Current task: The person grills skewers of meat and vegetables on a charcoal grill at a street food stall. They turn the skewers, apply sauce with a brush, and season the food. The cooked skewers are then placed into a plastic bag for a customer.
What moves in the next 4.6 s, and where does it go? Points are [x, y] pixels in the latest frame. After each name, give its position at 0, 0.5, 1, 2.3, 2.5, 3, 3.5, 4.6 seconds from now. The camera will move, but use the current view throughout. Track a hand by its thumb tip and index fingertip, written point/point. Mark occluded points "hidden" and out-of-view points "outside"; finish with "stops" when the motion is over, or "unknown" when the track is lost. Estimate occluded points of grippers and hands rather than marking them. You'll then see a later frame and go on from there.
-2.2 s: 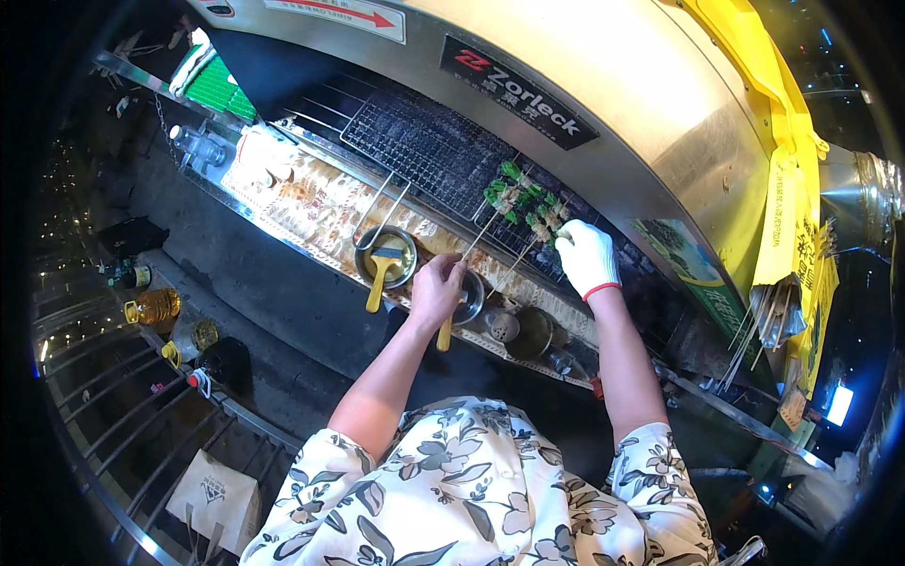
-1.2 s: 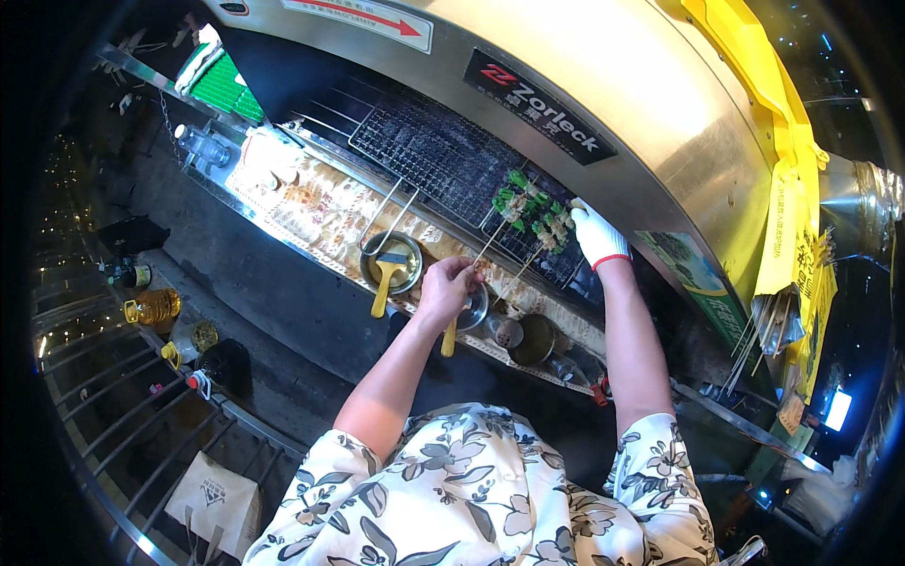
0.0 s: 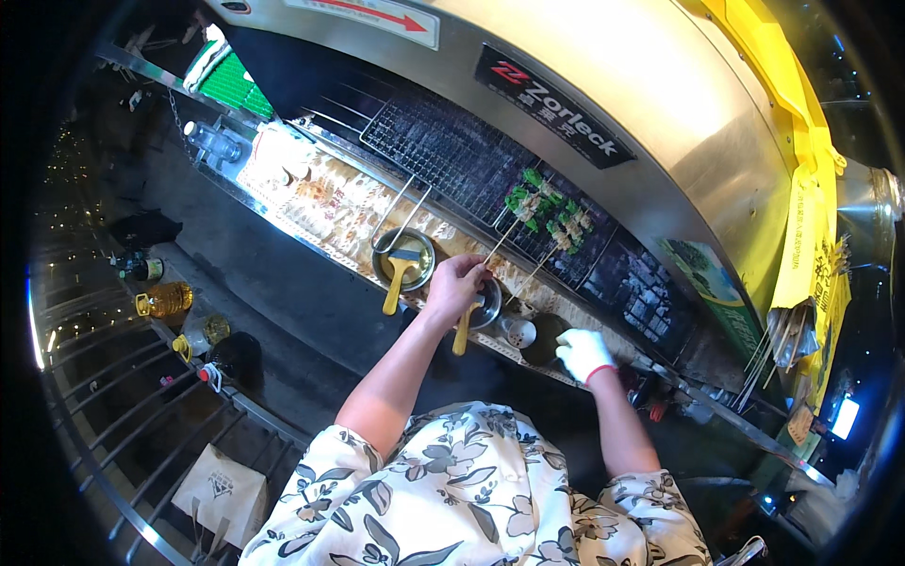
right hand: [559, 343]/[560, 334] [550, 339]/[552, 334] [535, 196]/[538, 191] [553, 212]/[562, 206] [536, 206]/[550, 201] [554, 301]/[562, 295] [537, 336]/[542, 333] [559, 190]/[565, 188]

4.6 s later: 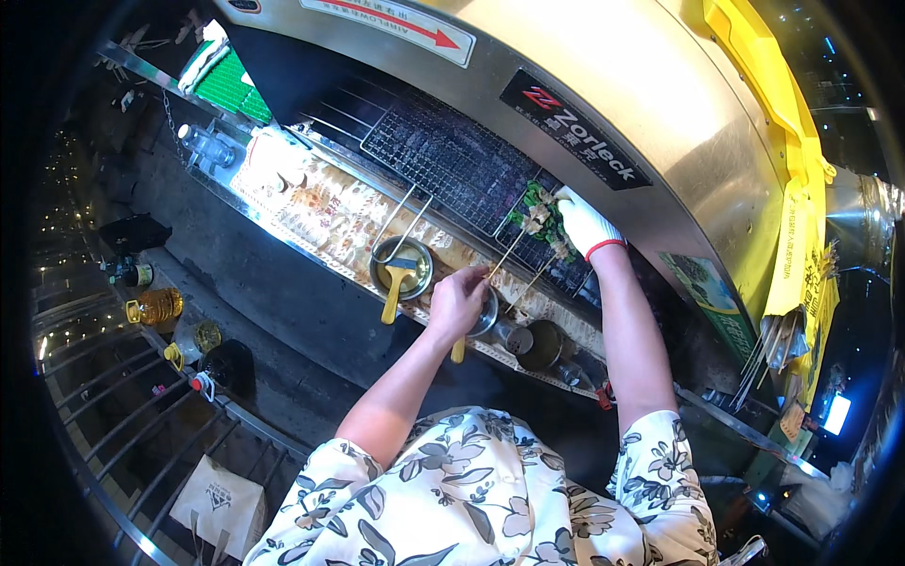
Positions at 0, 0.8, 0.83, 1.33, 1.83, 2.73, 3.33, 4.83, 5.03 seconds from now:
right hand: [560, 200]/[565, 198] [535, 219]/[535, 214] [533, 220]/[534, 216] [552, 236]/[550, 222] [515, 306]/[505, 299] [520, 300]/[522, 296] [523, 300]/[519, 292] [519, 286]/[514, 276] [518, 290]/[512, 280]

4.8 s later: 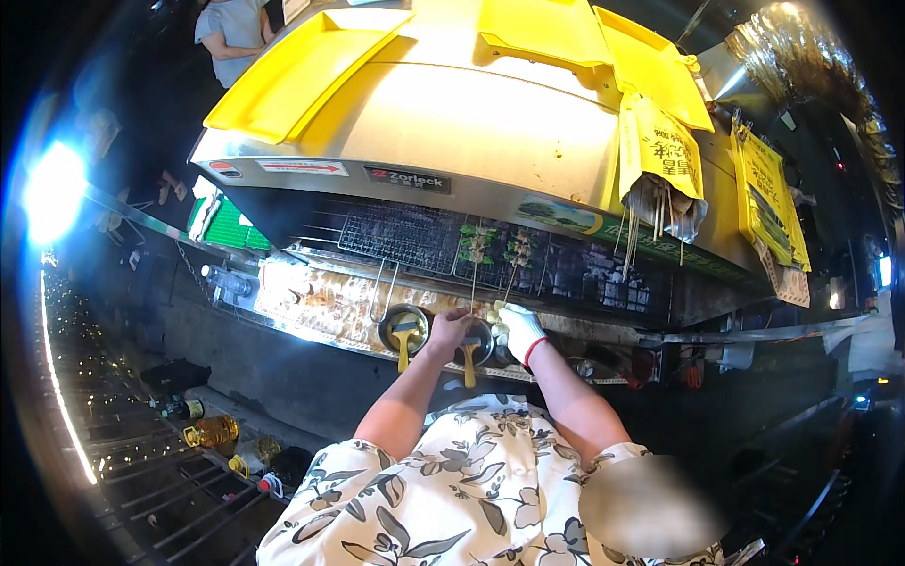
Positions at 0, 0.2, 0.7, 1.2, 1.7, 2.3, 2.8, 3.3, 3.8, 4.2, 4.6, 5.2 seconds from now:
right hand: [500, 309]/[494, 303] [501, 312]/[493, 307] [528, 322]/[531, 319] [532, 353]/[535, 352] [554, 308]/[556, 302] [523, 244]/[522, 240] [528, 260]/[529, 256] [530, 302]/[528, 303] [507, 307]/[500, 302] [510, 306]/[506, 300] [519, 310]/[518, 303] [546, 353]/[549, 347]

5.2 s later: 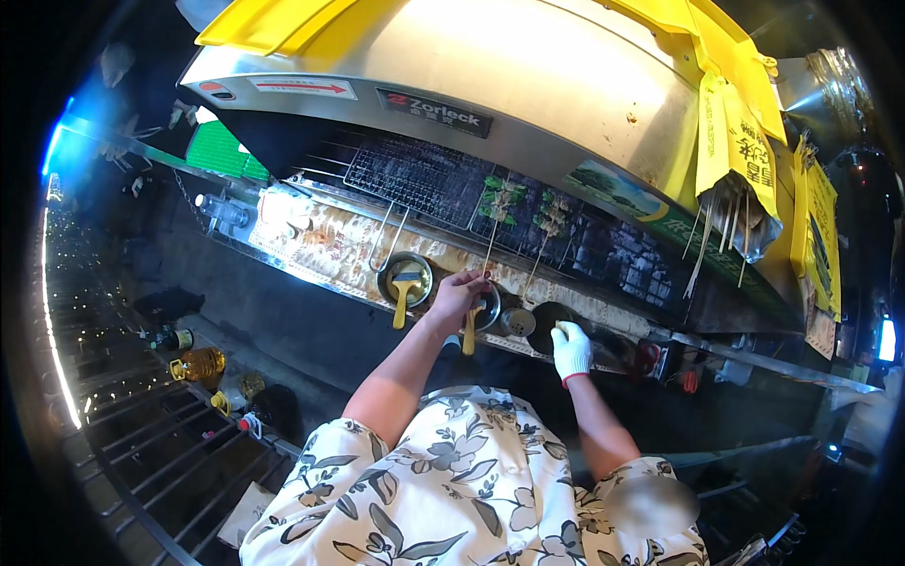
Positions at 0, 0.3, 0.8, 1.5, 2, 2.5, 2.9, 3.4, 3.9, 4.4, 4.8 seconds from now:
meat and green pepper skewer: [499, 205] [497, 204] [495, 205] [500, 207] [502, 205] [505, 198] [503, 200] [511, 203] [511, 208] [524, 206] [523, 209]
meat and green pepper skewer: [552, 218] [552, 218] [552, 218] [552, 218] [552, 218] [552, 218] [551, 220] [541, 212] [529, 212] [532, 212] [548, 218]
right hand: [552, 329]/[557, 322] [544, 335]/[549, 327] [548, 325]/[552, 322] [518, 182]/[523, 175] [516, 178]/[524, 173] [541, 291]/[543, 283] [522, 276]/[524, 271] [514, 273]/[514, 267] [506, 267]/[510, 264] [499, 261]/[500, 263] [523, 273]/[523, 272]

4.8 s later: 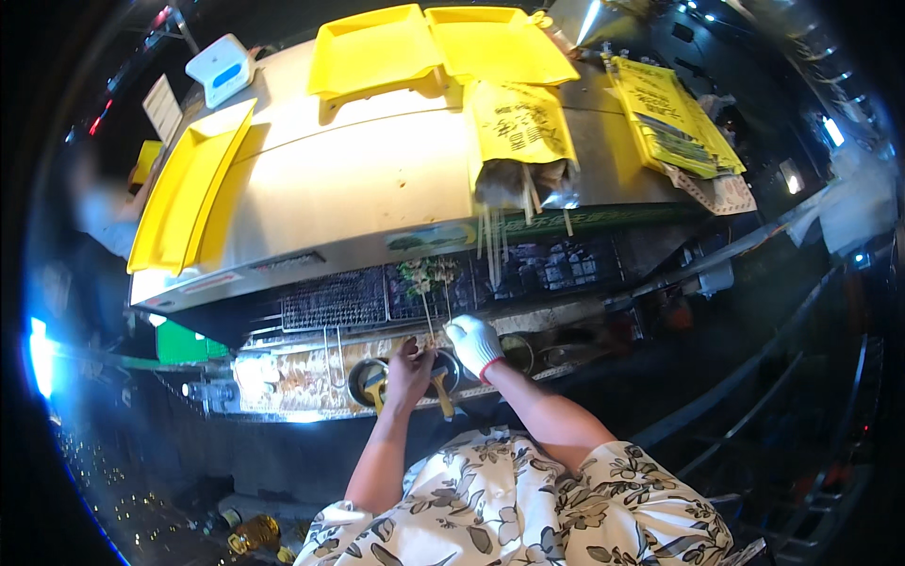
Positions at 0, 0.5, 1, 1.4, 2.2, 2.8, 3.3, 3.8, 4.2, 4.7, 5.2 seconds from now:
meat and green pepper skewer: [417, 280] [419, 282] [419, 282] [419, 282] [419, 282] [419, 282] [415, 277] [419, 280] [565, 390] [609, 314] [574, 249]
meat and green pepper skewer: [443, 275] [552, 328] [672, 299] [606, 265] [567, 209] hidden hidden hidden hidden hidden hidden
yellow foil-lined food bag: [520, 141] [522, 131] [531, 136] [528, 152] [538, 160] [514, 164] [524, 168] [525, 161] [537, 161] [532, 158] [537, 170]
left hand: [426, 349]/[417, 340] [495, 154]/[493, 136] [504, 109]/[502, 103] [506, 147]/[504, 138] [516, 140]/[515, 128] [495, 137]/[493, 126] [485, 186]/[483, 170] [499, 130]/[489, 129] [511, 121]/[502, 117] [498, 154]/[491, 146] [502, 159]/[497, 150]
right hand: [451, 328]/[453, 327] [573, 397]/[569, 399] [691, 413]/[678, 411] [671, 373]/[653, 381] [579, 238]/[576, 250] [599, 327]/[604, 325] [419, 335]/[426, 337] [427, 337]/[428, 337] [583, 464]/[574, 458] [670, 427]/[655, 419] [628, 365]/[610, 362]

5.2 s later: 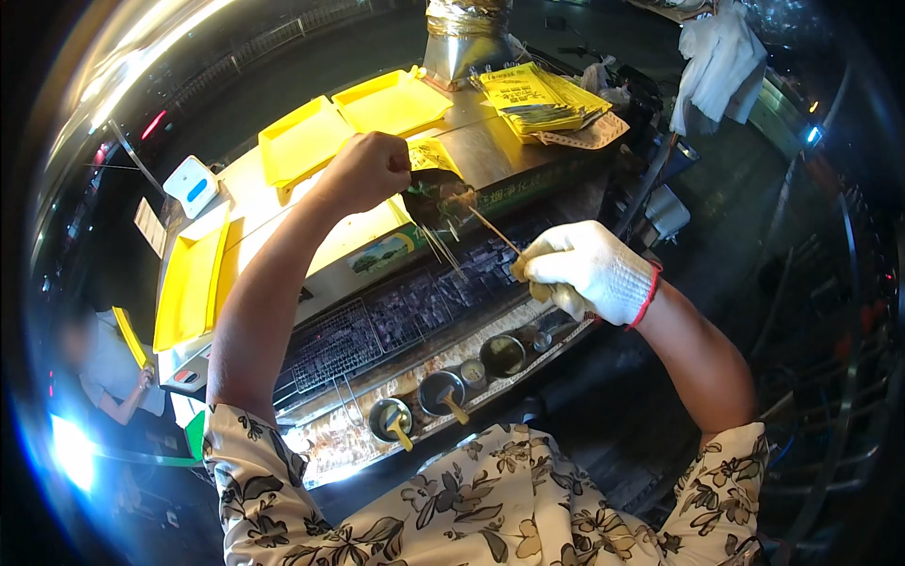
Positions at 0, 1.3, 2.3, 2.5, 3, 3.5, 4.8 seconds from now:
yellow foil-lined food bag: [434, 177] [429, 185] [409, 189] [409, 190] [390, 188] [479, 146] [479, 146]
left hand: [404, 176]/[401, 173] [403, 206]/[409, 190] [404, 226]/[404, 220] [404, 218]/[399, 226] [381, 219]/[369, 217] [545, 123]/[561, 69] [735, 106]/[744, 92]
right hand: [533, 264]/[525, 273] [503, 188]/[498, 182] [467, 208]/[450, 192] [480, 229]/[466, 185] [553, 279]/[563, 240] [621, 271]/[632, 239] [685, 254]/[691, 227]

